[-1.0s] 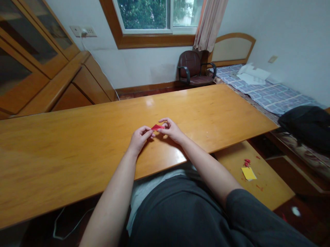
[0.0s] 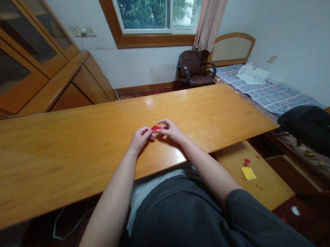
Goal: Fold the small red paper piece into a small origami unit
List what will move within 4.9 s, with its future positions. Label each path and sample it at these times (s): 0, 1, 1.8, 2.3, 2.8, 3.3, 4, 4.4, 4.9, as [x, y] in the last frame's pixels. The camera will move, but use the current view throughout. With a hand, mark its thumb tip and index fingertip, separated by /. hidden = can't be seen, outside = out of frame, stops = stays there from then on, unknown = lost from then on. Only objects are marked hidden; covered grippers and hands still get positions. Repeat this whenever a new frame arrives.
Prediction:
small red paper piece: [157, 128] [154, 128] [156, 130] [155, 134] stops
right hand: [157, 131]/[159, 124] [160, 127]/[160, 123] [157, 129]/[158, 129] [155, 133]/[155, 132] [155, 132]/[154, 133] [155, 134]/[152, 133] [155, 133]/[154, 132] stops

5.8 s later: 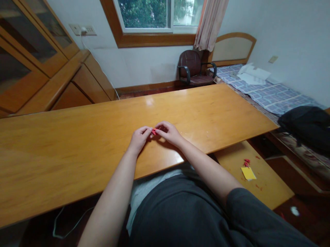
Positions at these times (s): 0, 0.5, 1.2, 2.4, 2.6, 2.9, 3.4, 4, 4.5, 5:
left hand: [152, 129]/[153, 134] [153, 130]/[154, 134] [151, 129]/[153, 132] [159, 133]/[157, 136] [158, 134]/[156, 133] [157, 133]/[153, 132] [158, 134]/[157, 133] [155, 131]/[153, 130] [154, 131]/[152, 130] [152, 129]/[150, 129]
right hand: [156, 131]/[155, 129] [155, 130]/[155, 131] [155, 133]/[157, 125] [158, 129]/[161, 120] [158, 130]/[160, 121] [158, 129]/[161, 121] [159, 126]/[161, 121] [158, 128]/[159, 127] stops

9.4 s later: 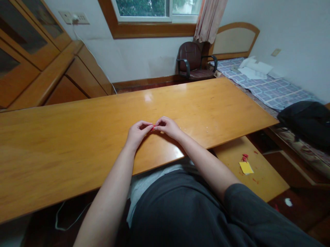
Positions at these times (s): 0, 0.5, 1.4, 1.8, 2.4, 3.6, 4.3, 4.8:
right hand: [154, 129]/[156, 127] [154, 128]/[156, 124] [155, 127]/[156, 125] [155, 126]/[156, 124] [155, 125]/[155, 126] [155, 125]/[157, 127] [156, 121]/[157, 127] [155, 124]/[156, 126]

